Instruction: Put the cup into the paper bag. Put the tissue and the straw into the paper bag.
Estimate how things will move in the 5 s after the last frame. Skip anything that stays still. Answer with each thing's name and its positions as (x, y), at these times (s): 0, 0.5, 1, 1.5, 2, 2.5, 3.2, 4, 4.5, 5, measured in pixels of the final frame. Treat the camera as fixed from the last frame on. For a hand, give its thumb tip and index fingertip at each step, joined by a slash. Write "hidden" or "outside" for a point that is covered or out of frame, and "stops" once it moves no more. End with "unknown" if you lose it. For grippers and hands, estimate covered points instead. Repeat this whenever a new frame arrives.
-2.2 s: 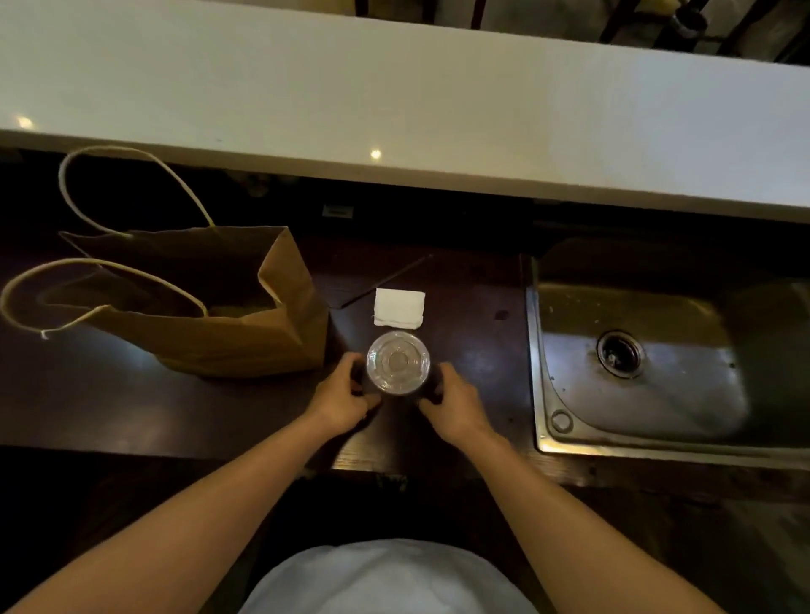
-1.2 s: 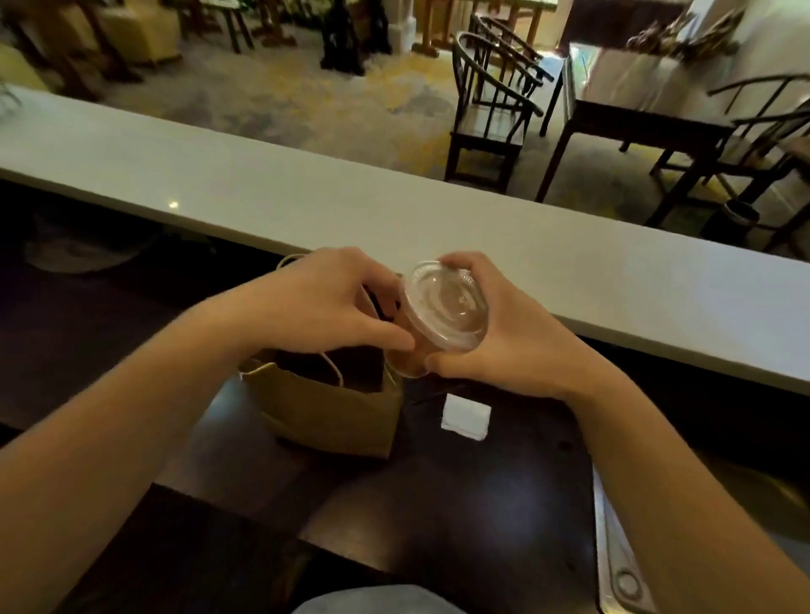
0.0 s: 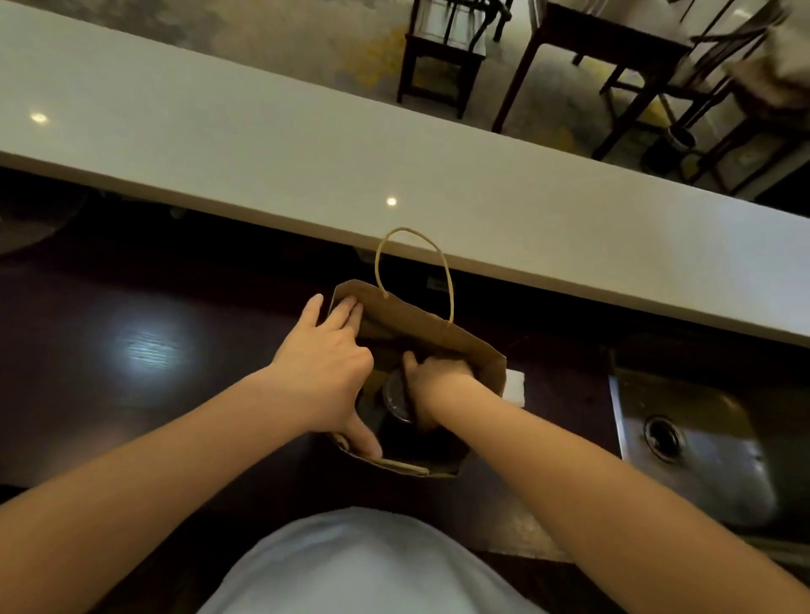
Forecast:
brown paper bag with handles: (415, 384) (409, 390) (414, 404) (410, 397) stops
white folded tissue: (513, 387) (513, 387) (513, 387) (513, 387) (513, 382) (498, 391) (539, 427) (409, 354) (411, 396) (393, 390)
black straw in clear wrapper: (502, 362) (502, 362) (502, 362) (502, 362) (502, 362) (484, 360) (562, 353) (575, 335) (448, 364) (447, 377)
left hand: (385, 453)/(352, 362) (388, 455)/(352, 366) (429, 405)/(379, 365) (628, 398)/(612, 380) (557, 407)/(544, 399) (512, 396)/(508, 364) (540, 424)/(551, 419) (424, 332)/(430, 349) (425, 371)/(414, 382) (401, 371)/(384, 377)
right hand: (420, 423)/(402, 349) (409, 420)/(403, 358) (431, 414)/(438, 389) (595, 355)/(587, 340) (557, 365)/(545, 359) (531, 353)/(516, 346) (564, 412)/(568, 408) (496, 372)/(484, 370) (466, 391)/(462, 392) (478, 406)/(474, 404)

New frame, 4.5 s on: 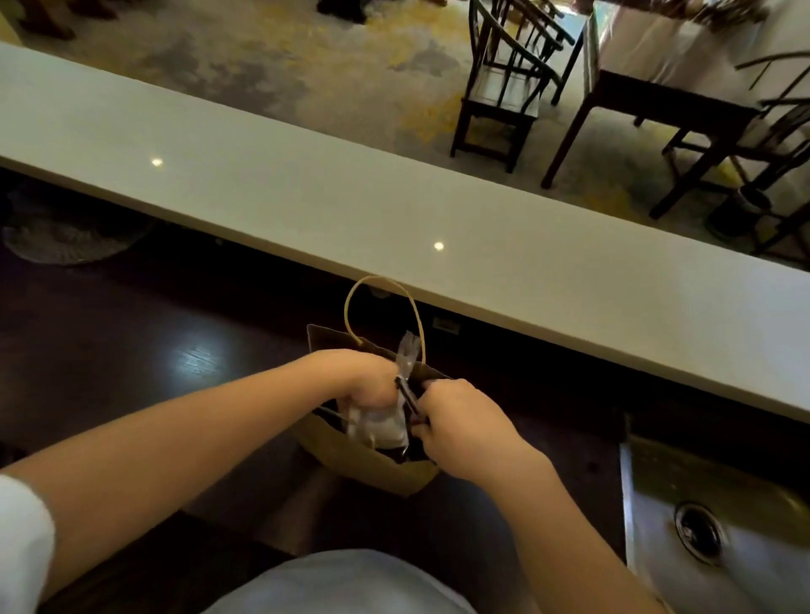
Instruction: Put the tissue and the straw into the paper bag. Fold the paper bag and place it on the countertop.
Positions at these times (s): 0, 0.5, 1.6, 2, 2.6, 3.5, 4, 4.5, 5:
brown paper bag with handles: (370, 430) (370, 430) (370, 430) (370, 430) (365, 408) (385, 406) (372, 408) (382, 406) (382, 426)
white folded tissue: (377, 424) (365, 417) (339, 439) (342, 435) (347, 425) stops
black straw in clear wrapper: (409, 395) (409, 407) (410, 402) (390, 406) (359, 400) (367, 395) (372, 407) (372, 407) hidden
left hand: (392, 401)/(381, 410) (373, 398)/(361, 404) (342, 419)/(336, 417) (349, 412)/(340, 420) (313, 454)/(330, 453) (343, 450)/(356, 455) (346, 447)/(355, 447) (248, 352)/(278, 362) (317, 425)/(350, 403)
right hand: (423, 425)/(418, 425) (434, 442)/(431, 439) (435, 443)/(426, 437) (420, 434)/(417, 436) (402, 422)/(402, 410) (401, 421)/(400, 413) (392, 406)/(373, 387) (479, 507)/(472, 461) (426, 463)/(425, 435)

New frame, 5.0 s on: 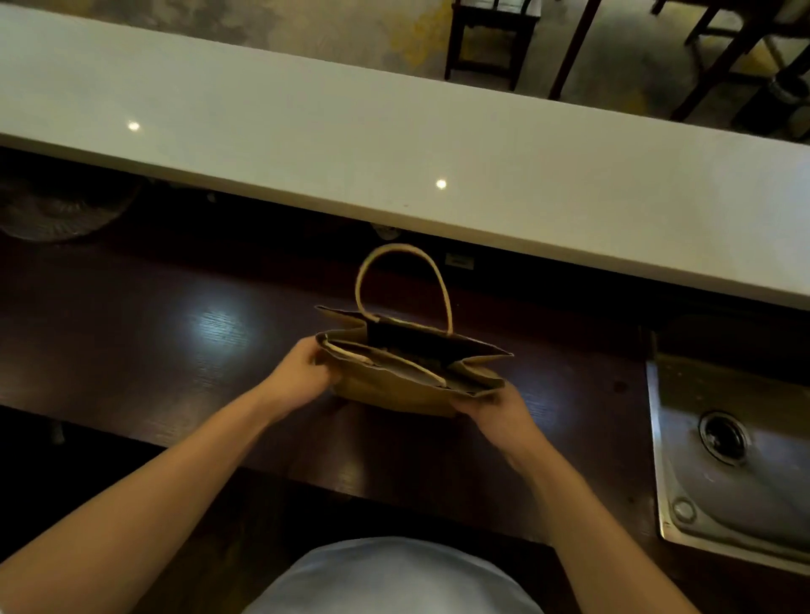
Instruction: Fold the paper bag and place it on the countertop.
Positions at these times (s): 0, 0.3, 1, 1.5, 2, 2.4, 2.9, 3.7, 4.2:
brown paper bag with handles: (405, 367) (405, 361) (397, 369) (392, 363) (393, 367) (399, 368) (393, 377) (388, 377) (395, 376)
left hand: (340, 372)/(371, 347) (338, 349)/(353, 329) (404, 356)/(384, 355) (374, 378)/(344, 384) (333, 443)/(343, 467) (291, 312)/(298, 294) (340, 377)/(362, 346) (380, 367)/(392, 345) (351, 367)/(357, 360)
right hand: (453, 397)/(451, 371) (472, 366)/(466, 346) (424, 366)/(422, 343) (422, 381)/(419, 383) (438, 389)/(428, 380) (469, 369)/(489, 298) (461, 376)/(446, 355) (424, 376)/(411, 360) (458, 375)/(453, 369)

